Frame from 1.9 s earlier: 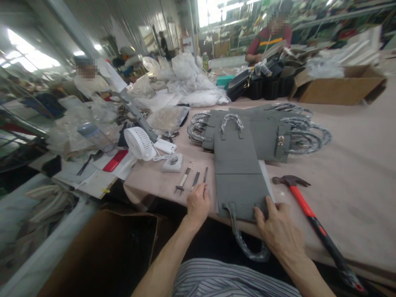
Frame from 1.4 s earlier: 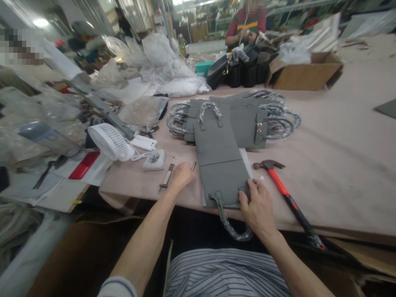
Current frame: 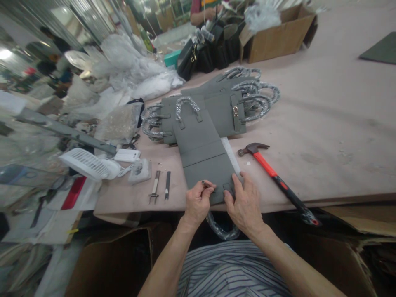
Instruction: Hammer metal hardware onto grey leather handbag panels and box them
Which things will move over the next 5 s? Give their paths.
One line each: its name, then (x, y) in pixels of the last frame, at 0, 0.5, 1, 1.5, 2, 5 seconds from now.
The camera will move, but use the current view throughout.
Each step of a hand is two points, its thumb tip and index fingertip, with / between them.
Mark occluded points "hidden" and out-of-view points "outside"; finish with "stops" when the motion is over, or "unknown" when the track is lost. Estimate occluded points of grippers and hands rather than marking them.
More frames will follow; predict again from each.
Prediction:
red and black claw hammer: (277, 179) (277, 179) (275, 180) (288, 174) hidden hidden
grey leather handbag panel: (203, 154) (203, 154) (203, 154) (203, 154) (203, 154) outside
left hand: (211, 187)/(214, 187) (210, 187)/(213, 188) (213, 189)/(217, 190) (215, 191)/(219, 191) (215, 192)/(219, 191) outside
right hand: (228, 189)/(233, 175) (229, 191)/(234, 176) (258, 176)/(263, 167) (272, 176)/(270, 186) unknown

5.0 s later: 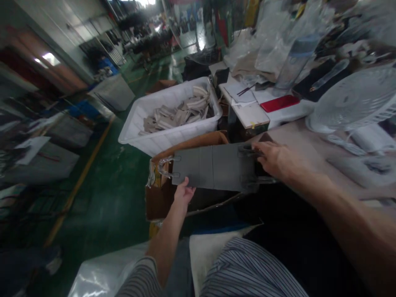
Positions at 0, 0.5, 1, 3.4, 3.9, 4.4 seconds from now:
grey leather handbag panel: (210, 167) (213, 180) (215, 192) hidden hidden hidden
right hand: (261, 158)/(256, 151) (265, 215)/(261, 211) outside (239, 132)/(242, 117) unknown

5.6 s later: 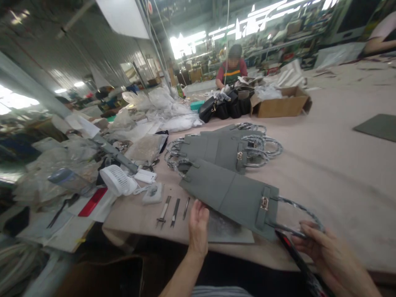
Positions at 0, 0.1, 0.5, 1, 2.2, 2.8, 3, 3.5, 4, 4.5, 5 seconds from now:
grey leather handbag panel: (228, 195) (229, 202) (211, 203) (213, 188) stops
two-pronged metal punch with crossbar: (164, 212) (164, 212) (164, 212) (164, 212) (164, 212) (164, 212) (163, 206) (173, 214) (179, 222) (186, 218) (190, 219)
left hand: (204, 207)/(198, 198) (201, 206)/(197, 199) (197, 196)/(191, 186) (198, 199)/(194, 191) (174, 211)/(174, 208) (166, 208)/(162, 208) (165, 216)/(160, 212) (179, 217)/(177, 212) (186, 222)/(186, 218) (193, 218)/(195, 215) (198, 220)/(199, 218)

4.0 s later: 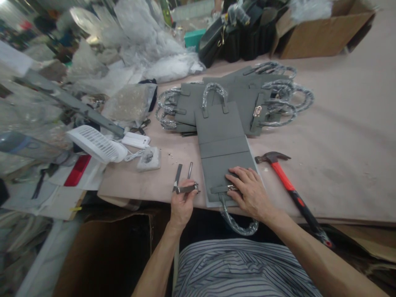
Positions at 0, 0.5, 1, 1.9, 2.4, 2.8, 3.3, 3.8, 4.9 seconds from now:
red and black claw hammer: (292, 192) (292, 192) (292, 192) (292, 192) (292, 192) (289, 189) (292, 201) (289, 201) hidden
two-pronged metal punch with crossbar: (186, 189) (196, 182) (203, 182) (212, 186) (214, 190) (218, 193) (214, 195) (216, 195) (217, 194)
left hand: (194, 189)/(194, 185) (204, 186)/(206, 183) (210, 188)/(211, 186) (213, 189)/(216, 188) (215, 190)/(215, 189) (215, 191)/(218, 188) (214, 190)/(216, 188) (215, 191)/(218, 188) (216, 192)/(221, 190)
right hand: (229, 189)/(226, 177) (229, 189)/(226, 177) (229, 189)/(226, 177) (229, 189)/(226, 177) (252, 185)/(247, 175) (287, 192)/(289, 189) (280, 194)/(284, 195) (277, 194)/(283, 197) unknown

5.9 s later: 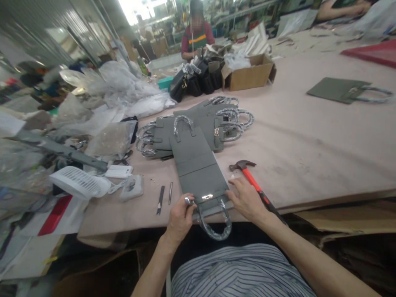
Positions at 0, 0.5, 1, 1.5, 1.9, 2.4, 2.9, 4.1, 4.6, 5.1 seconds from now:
red and black claw hammer: (259, 191) (259, 191) (259, 191) (259, 191) (259, 191) (259, 191) (259, 191) (260, 193) (278, 177) outside
two-pronged metal punch with crossbar: (189, 201) (172, 195) (204, 182) (199, 180) (198, 180) (200, 182) (203, 182) (215, 191) (219, 189) (220, 191)
left hand: (192, 204)/(195, 201) (185, 193)/(183, 191) (215, 184)/(214, 182) (210, 182)/(209, 182) (209, 183)/(208, 182) (212, 185)/(211, 184) (212, 186)/(213, 183) (219, 195)/(221, 190) (221, 195)/(223, 193) (221, 195)/(223, 195)
right hand: (230, 189)/(230, 182) (227, 194)/(227, 189) (225, 193)/(225, 192) (223, 198)/(223, 196) (223, 197)/(221, 195) (222, 197)/(221, 195) (224, 201)/(220, 180) (258, 197)/(258, 192) (272, 181)/(270, 192) (316, 204)/(309, 213)

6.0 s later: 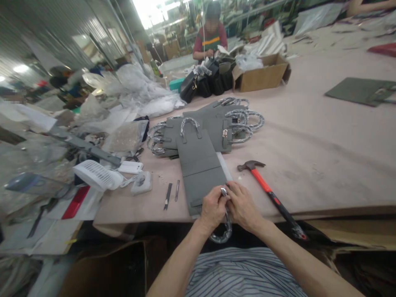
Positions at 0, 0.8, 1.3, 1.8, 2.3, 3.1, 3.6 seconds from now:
two-pronged metal punch with crossbar: (223, 192) (152, 189) stops
left hand: (226, 194)/(228, 190) (175, 193)/(176, 192) (199, 204)/(200, 206) (188, 210)/(198, 210) (192, 213)/(200, 201) (179, 196)/(181, 189) (169, 195)/(167, 195)
right hand: (229, 197)/(223, 187) (226, 197)/(220, 193) (225, 197)/(219, 199) (230, 200)/(225, 207) (217, 212)/(213, 198) (222, 203)/(214, 191) (223, 205)/(214, 192)

